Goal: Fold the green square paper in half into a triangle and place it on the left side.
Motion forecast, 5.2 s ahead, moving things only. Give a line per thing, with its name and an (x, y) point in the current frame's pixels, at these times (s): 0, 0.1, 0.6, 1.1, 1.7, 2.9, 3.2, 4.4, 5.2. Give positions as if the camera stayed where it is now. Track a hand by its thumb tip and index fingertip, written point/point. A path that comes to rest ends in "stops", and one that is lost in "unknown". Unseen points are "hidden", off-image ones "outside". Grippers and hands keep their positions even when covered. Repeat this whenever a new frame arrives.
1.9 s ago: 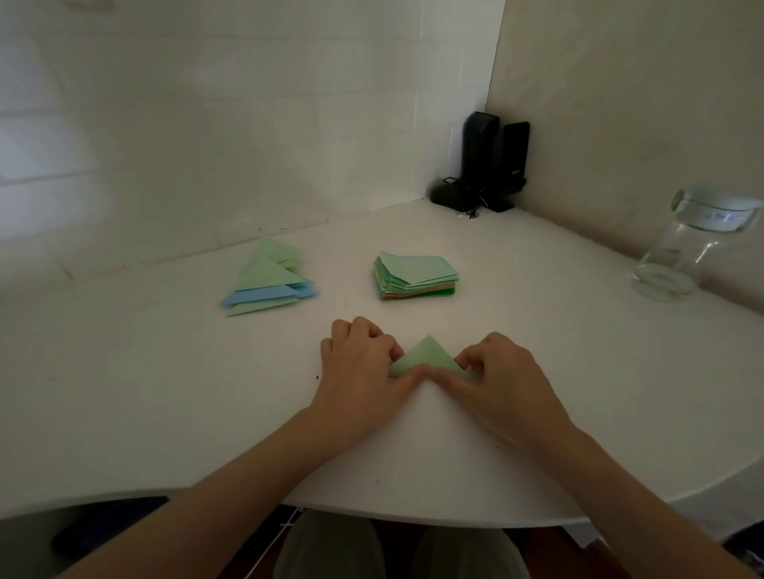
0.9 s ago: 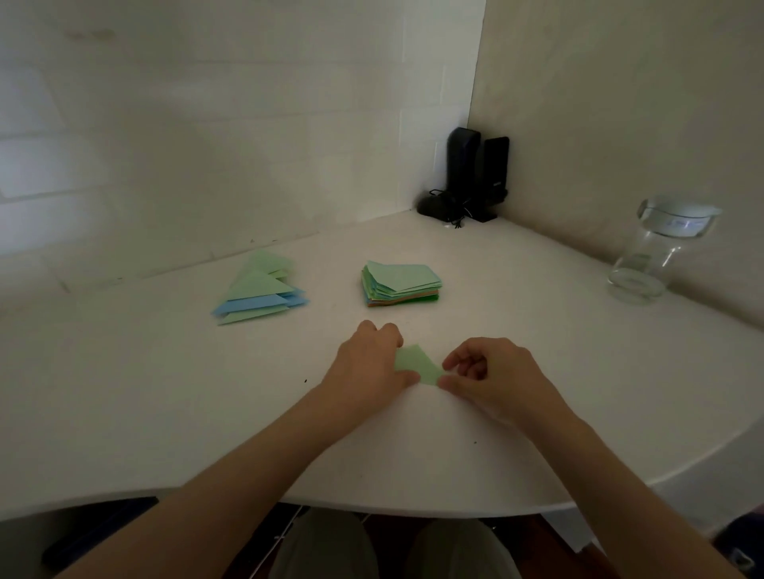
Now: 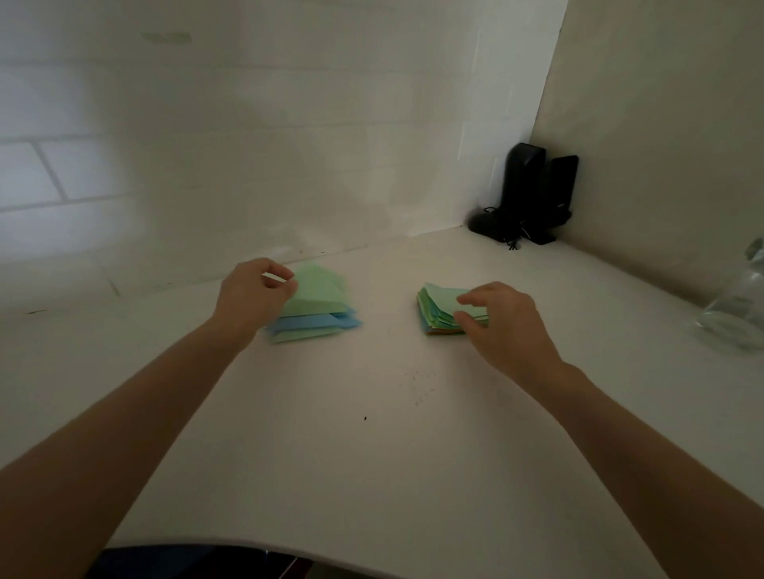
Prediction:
green square paper: (451, 298) (448, 299) (447, 300) (494, 310) (479, 383) (469, 389) (476, 385) (481, 390) (466, 408)
left hand: (297, 280)/(295, 277) (293, 282)/(291, 280) (281, 286)/(278, 279) (397, 316)/(399, 303) (487, 425)/(462, 412) (460, 425)/(469, 387) (461, 409)/(471, 400) (465, 398)/(465, 380) (476, 429)/(447, 423)
right hand: (457, 312)/(460, 296) (445, 315)/(450, 296) (441, 312)/(441, 310) (470, 310)/(478, 309) (475, 423)/(486, 420) (474, 400)/(497, 420) (480, 405)/(482, 408) (490, 414)/(499, 402) (478, 426)/(483, 423)

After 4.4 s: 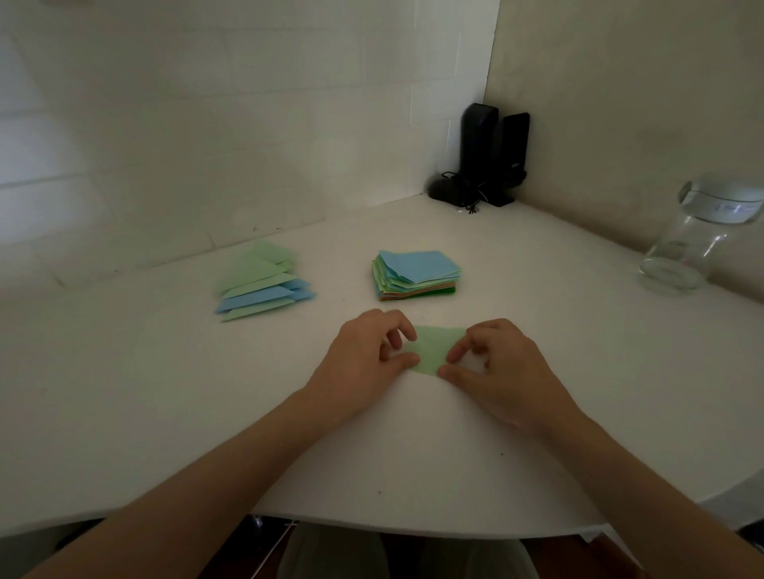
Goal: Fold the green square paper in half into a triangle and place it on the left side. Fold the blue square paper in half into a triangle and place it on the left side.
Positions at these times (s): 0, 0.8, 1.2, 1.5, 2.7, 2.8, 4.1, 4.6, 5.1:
green square paper: (433, 349) (415, 366) (409, 360) (411, 363) (388, 328) (342, 304) (242, 277) stops
blue square paper: (420, 266) (420, 266) (420, 266) (420, 266) (420, 266) (420, 266) (412, 264) (425, 356) (420, 354)
left hand: (416, 356)/(414, 340) (420, 383)/(397, 381) (406, 361)/(383, 361) (402, 359)/(380, 361) (374, 327)/(377, 338) (330, 306)/(331, 312) (317, 272)/(311, 258) (405, 394)/(397, 377) (416, 382)/(401, 375)
right hand: (439, 370)/(448, 358) (422, 380)/(430, 378) (413, 369)/(436, 373) (417, 373)/(434, 368) (418, 335)/(423, 338) (428, 303)/(433, 306) (422, 264)/(424, 266) (427, 389)/(428, 392) (418, 383)/(421, 365)

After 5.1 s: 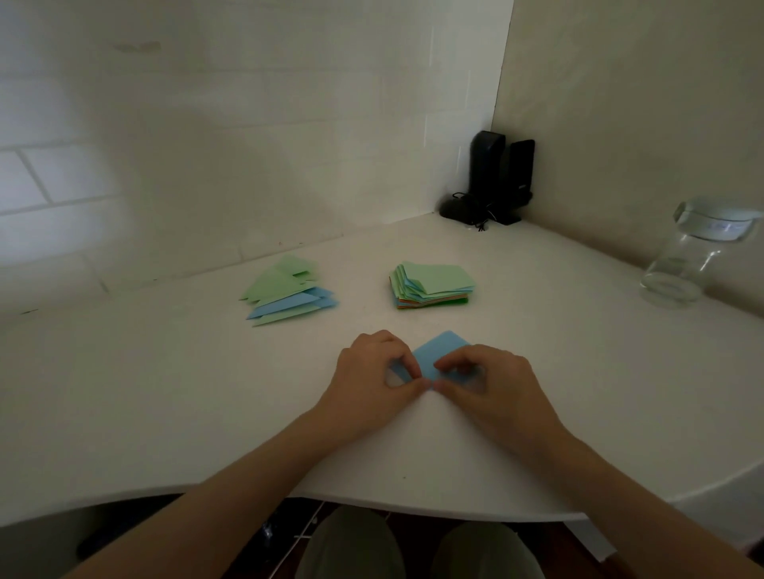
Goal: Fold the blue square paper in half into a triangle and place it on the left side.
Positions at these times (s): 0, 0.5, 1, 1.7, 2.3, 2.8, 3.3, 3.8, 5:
blue square paper: (437, 357) (434, 359) (446, 370) (449, 363) (455, 372) (458, 383) (449, 373) (450, 377) (370, 308)
left hand: (435, 380)/(421, 375) (419, 387)/(422, 360) (425, 381)/(429, 380) (447, 372)/(418, 369) (421, 367)/(447, 360) (438, 388)/(444, 389) (432, 366)/(421, 370) (432, 371)/(419, 370) (361, 311)/(358, 307)
right hand: (436, 383)/(439, 367) (429, 381)/(436, 372) (456, 389)/(463, 385) (453, 382)/(471, 393) (472, 376)/(462, 353) (465, 377)/(455, 366) (454, 373)/(472, 382) (466, 383)/(476, 364) (450, 313)/(460, 322)

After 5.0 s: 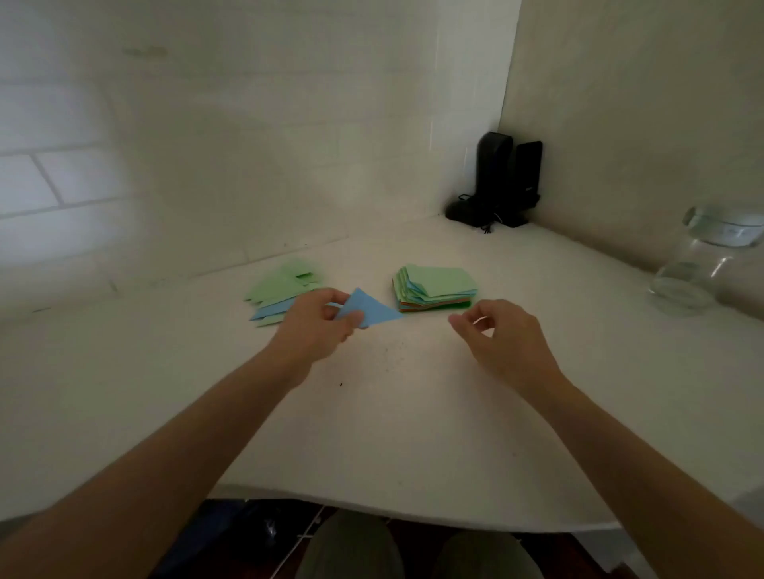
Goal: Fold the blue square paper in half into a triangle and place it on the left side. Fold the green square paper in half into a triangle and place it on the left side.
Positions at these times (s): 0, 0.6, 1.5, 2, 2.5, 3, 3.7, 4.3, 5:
blue square paper: (368, 310) (274, 286) stops
green square paper: (441, 281) (428, 275) (448, 363) (443, 364) (439, 363) (449, 375) (451, 371) (446, 377) (428, 374)
left hand: (361, 312)/(357, 309) (274, 289)/(258, 287) (434, 399)/(434, 378) (439, 393)/(427, 393) (428, 395)/(421, 389) (420, 388)/(431, 385) (435, 379)/(424, 365) (396, 369)/(430, 378) (407, 378)/(402, 373)
right hand: (450, 316)/(460, 325) (427, 287)/(429, 289) (441, 391)/(455, 396) (434, 396)/(445, 393) (434, 396)/(440, 384) (459, 395)/(462, 395) (454, 393)/(474, 397) (469, 380)/(459, 370) (444, 382)/(452, 385)

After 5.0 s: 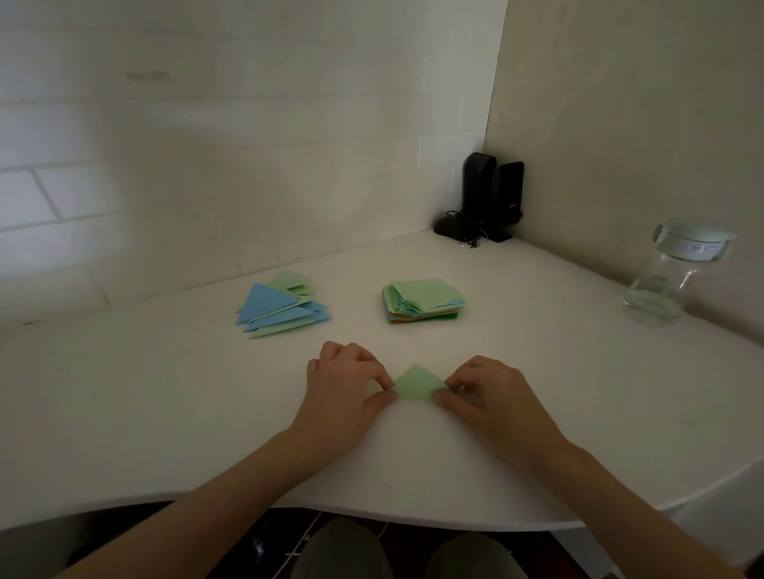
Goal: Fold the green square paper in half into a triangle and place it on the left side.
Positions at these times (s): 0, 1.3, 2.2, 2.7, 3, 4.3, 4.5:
green square paper: (418, 383) (419, 380) (364, 334) (267, 295) (267, 304) (256, 306) (256, 306)
green square paper: (427, 294) (427, 294) (427, 294) (415, 287) (429, 282) (434, 375) (435, 379)
left hand: (398, 388)/(393, 382) (399, 376)/(405, 354) (353, 340)/(353, 352) (249, 291)/(238, 315) (252, 307)/(226, 300) (426, 403)/(422, 392) (414, 401)/(421, 387)
right hand: (433, 391)/(441, 393) (446, 391)/(452, 384) (438, 346)/(452, 362) (419, 304)/(419, 302) (434, 288)/(437, 289) (433, 408)/(439, 379) (445, 411)/(439, 387)

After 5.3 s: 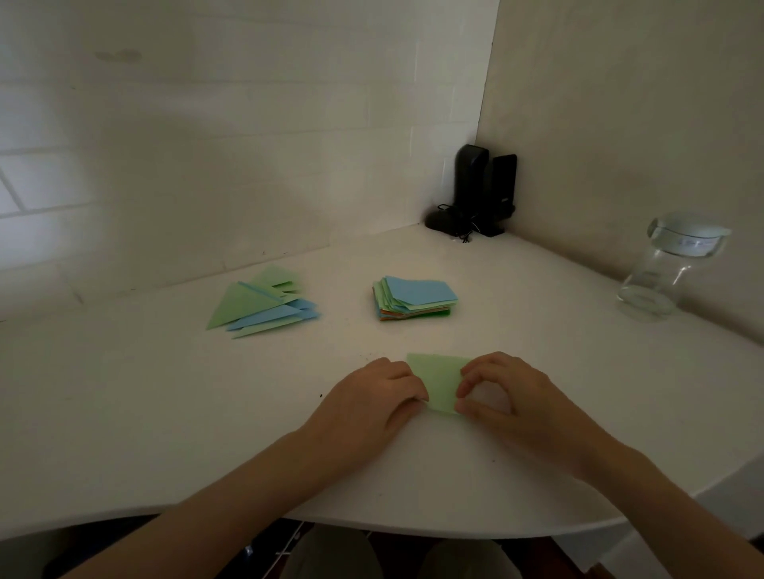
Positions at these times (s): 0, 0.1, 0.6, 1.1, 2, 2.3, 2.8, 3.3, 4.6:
green square paper: (439, 381) (441, 381) (443, 377) (441, 381) (406, 376) (406, 373) (405, 375) (407, 379) (252, 290)
left hand: (423, 398)/(424, 400) (423, 392)/(423, 394) (445, 393)/(430, 380) (407, 395)/(425, 391) (403, 393)/(400, 366) (390, 377)/(382, 357) (398, 376)/(385, 350) (383, 365)/(386, 354) (234, 288)/(229, 286)
right hand: (452, 403)/(459, 404) (461, 400)/(459, 403) (447, 398)/(465, 410) (457, 408)/(453, 365) (413, 383)/(428, 396) (424, 379)/(442, 390) (416, 381)/(438, 376) (438, 388)/(445, 377) (399, 300)/(406, 280)

